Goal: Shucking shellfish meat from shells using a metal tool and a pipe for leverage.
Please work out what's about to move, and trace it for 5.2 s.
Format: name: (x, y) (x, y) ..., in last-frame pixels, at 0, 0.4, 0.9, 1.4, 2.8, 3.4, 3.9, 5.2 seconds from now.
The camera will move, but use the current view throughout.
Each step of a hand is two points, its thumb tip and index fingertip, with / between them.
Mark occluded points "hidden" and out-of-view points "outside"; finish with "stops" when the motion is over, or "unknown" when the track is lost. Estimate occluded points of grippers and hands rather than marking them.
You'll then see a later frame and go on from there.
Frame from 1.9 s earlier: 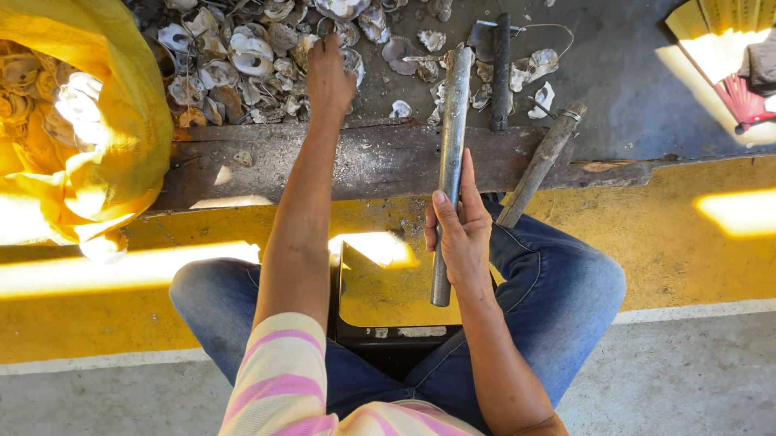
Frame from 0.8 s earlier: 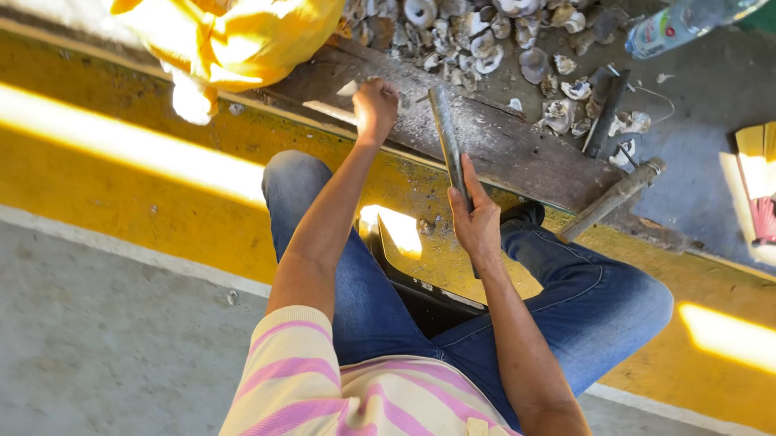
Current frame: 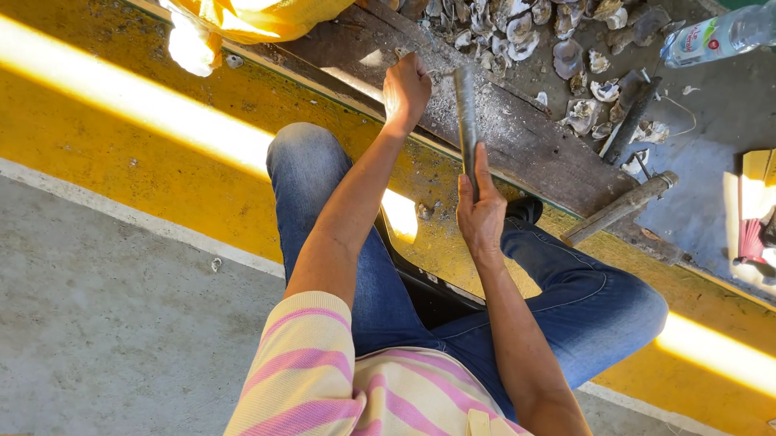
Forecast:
silver metal pipe with spike: (469, 157) (501, 147) (470, 169) (477, 149) (465, 171) (466, 185) (564, 188) (650, 128)
small grey oyster shell: (423, 72) (425, 72) (429, 82) (427, 81) (440, 81) (445, 89) (480, 53) hidden
left hand: (420, 76)/(422, 75) (420, 75)/(421, 76) (423, 79)/(423, 80) (420, 84)/(421, 83) (433, 88)/(430, 88) (438, 99)/(438, 98) (471, 54)/(467, 56) (499, 6)/outside
right hand: (463, 177)/(482, 147) (481, 175)/(510, 150) (464, 174)/(483, 143) (468, 174)/(492, 143) (456, 181)/(480, 147) (462, 179)/(481, 155) (549, 194)/(587, 163) (628, 127)/(675, 112)

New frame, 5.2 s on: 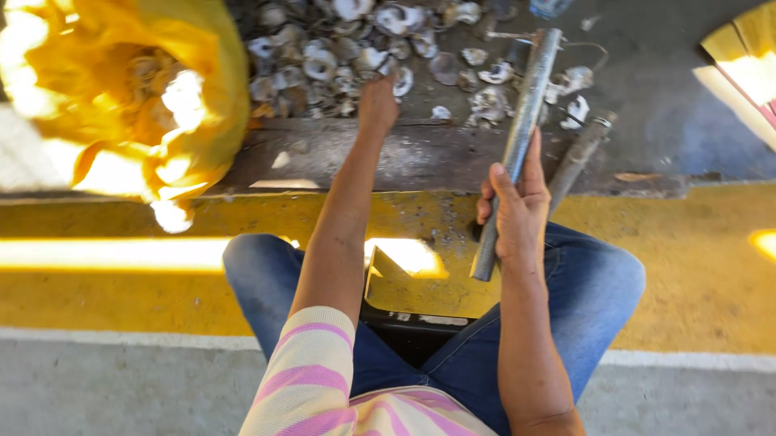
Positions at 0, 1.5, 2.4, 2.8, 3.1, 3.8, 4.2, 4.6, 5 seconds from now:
silver metal pipe with spike: (515, 154) (373, 231) (376, 229) (382, 220) (386, 234) (394, 226) (400, 241) (395, 254) (392, 249)
white oyster shell: (399, 80) (360, 183) (351, 173) (350, 175) (357, 178) (355, 174) (357, 178) (364, 179) (359, 173)
left hand: (386, 94)/(394, 77) (340, 178)/(342, 179) (338, 179)/(336, 177) (336, 177)/(335, 177) (339, 174)/(333, 170) (345, 180)/(343, 174) (353, 180)/(350, 182) (363, 181)/(357, 174) (358, 186)/(353, 183)
right hand: (491, 166)/(532, 127) (382, 248)/(382, 222) (381, 244)/(385, 213) (382, 249)/(379, 219) (387, 239)/(386, 209) (395, 245)/(394, 211) (393, 248)/(400, 216) (387, 259)/(402, 226) (387, 257)/(396, 226)

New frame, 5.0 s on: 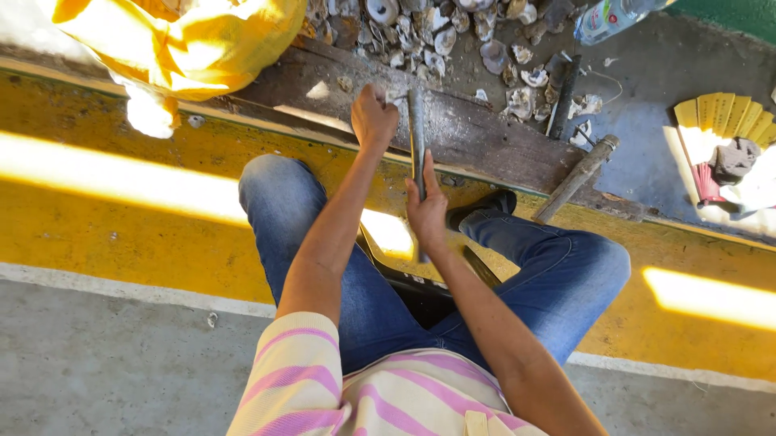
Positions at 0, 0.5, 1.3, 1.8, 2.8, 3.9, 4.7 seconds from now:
silver metal pipe with spike: (418, 173) (439, 177) (472, 167) (506, 159) (548, 104) (486, 121) (407, 134)
white oyster shell: (393, 96) (402, 104) (415, 81) (442, 75) hidden hidden hidden
pale grey oyster shell: hidden hidden hidden hidden (396, 24) (373, 60) (364, 74)
left hand: (387, 109)/(384, 104) (394, 110)/(391, 103) (407, 81)/(409, 80) (422, 66)/(427, 66) (391, 21)/(394, 17) (366, 65)/(365, 65) (349, 80)/(353, 78)
right hand: (410, 180)/(431, 151) (429, 181)/(447, 150) (466, 188)/(485, 152) (494, 184)/(521, 149) (531, 114)/(563, 86) (479, 129)/(496, 100) (406, 143)/(417, 114)

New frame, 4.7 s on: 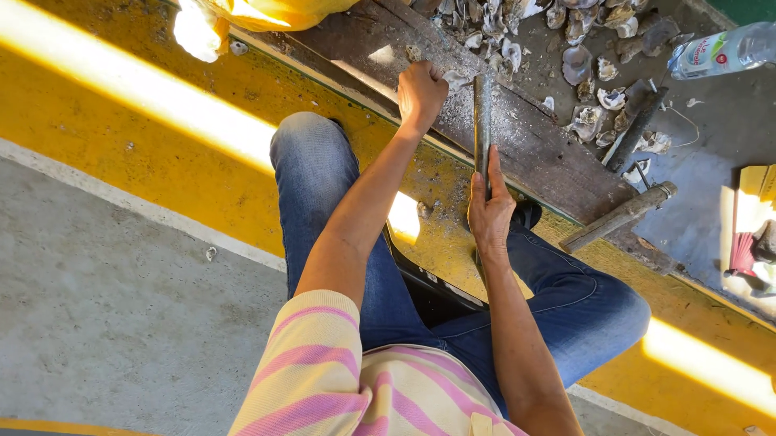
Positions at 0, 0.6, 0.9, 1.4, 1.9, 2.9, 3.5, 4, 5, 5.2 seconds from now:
silver metal pipe with spike: (481, 163) (507, 153) (481, 163) (476, 175) (477, 169) (479, 168) (476, 178) (480, 181) (476, 171) (502, 159)
left hand: (433, 83)/(438, 83) (429, 86)/(434, 86) (437, 83)/(437, 83) (440, 93)/(440, 95) (434, 95)/(438, 95) (444, 78)/(447, 73) (451, 91)/(459, 83) (467, 90)/(468, 89) (435, 93)/(436, 92) (434, 93)/(436, 93)
right hand: (477, 172)/(498, 146) (487, 177)/(507, 150) (478, 172)/(498, 144) (469, 177)/(491, 151) (473, 182)/(495, 154) (468, 177)/(492, 149) (466, 178)/(495, 152) (469, 179)/(503, 160) (470, 183)/(492, 156) (488, 180)/(515, 155)

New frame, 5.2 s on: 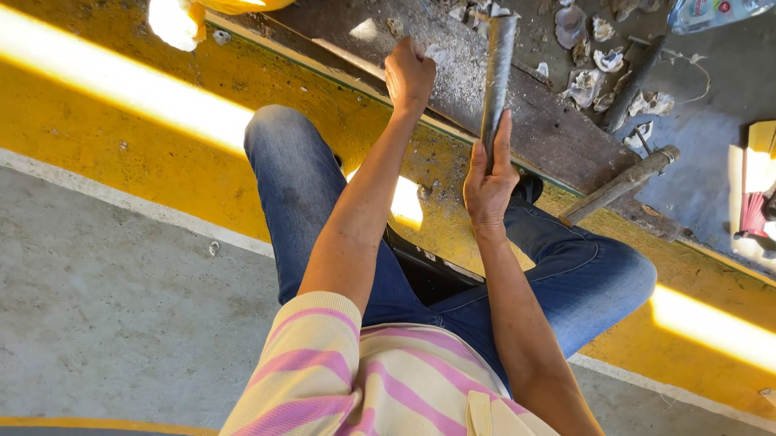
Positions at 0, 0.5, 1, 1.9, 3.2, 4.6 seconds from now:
silver metal pipe with spike: (491, 121) (469, 132) (462, 142) (523, 154) (645, 82) (613, 63)
pale grey oyster shell: (436, 56) (440, 53) (434, 56) (506, 24) hidden hidden
left hand: (420, 63)/(422, 62) (424, 59)/(424, 61) (428, 56)/(426, 56) (498, 27)/(495, 34) outside outside
right hand: (479, 144)/(504, 116) (463, 146)/(485, 116) (453, 148)/(477, 119) (514, 162)/(547, 126) (617, 94)/(673, 74) (581, 72)/(634, 52)

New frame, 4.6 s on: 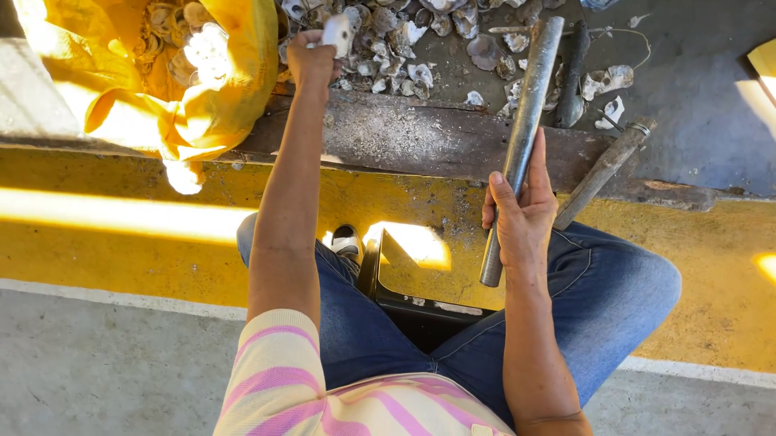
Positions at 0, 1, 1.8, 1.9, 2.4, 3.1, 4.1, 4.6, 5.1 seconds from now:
silver metal pipe with spike: (520, 151) (518, 149) (422, 217) (417, 221) (412, 231) (402, 217) (405, 218) (416, 218) (422, 218)
rough beige oyster shell: hidden (372, 59) (367, 112) (366, 119) (363, 149) (365, 147) (366, 139) (372, 141) (369, 150)
left hand: (338, 53)/(332, 39) (368, 64)/(366, 62) (350, 148)/(355, 144) (350, 144)/(352, 140) (353, 149)/(351, 151) (355, 152)/(351, 147) (355, 148)/(358, 146) (368, 152)/(365, 151) (364, 151)/(363, 155)
right hand: (492, 174)/(539, 130) (491, 178)/(537, 136) (415, 234)/(427, 192) (414, 239)/(424, 197) (411, 246)/(417, 209) (406, 232)/(407, 200) (409, 235)/(410, 201) (414, 234)/(419, 201) (417, 234)/(425, 198)

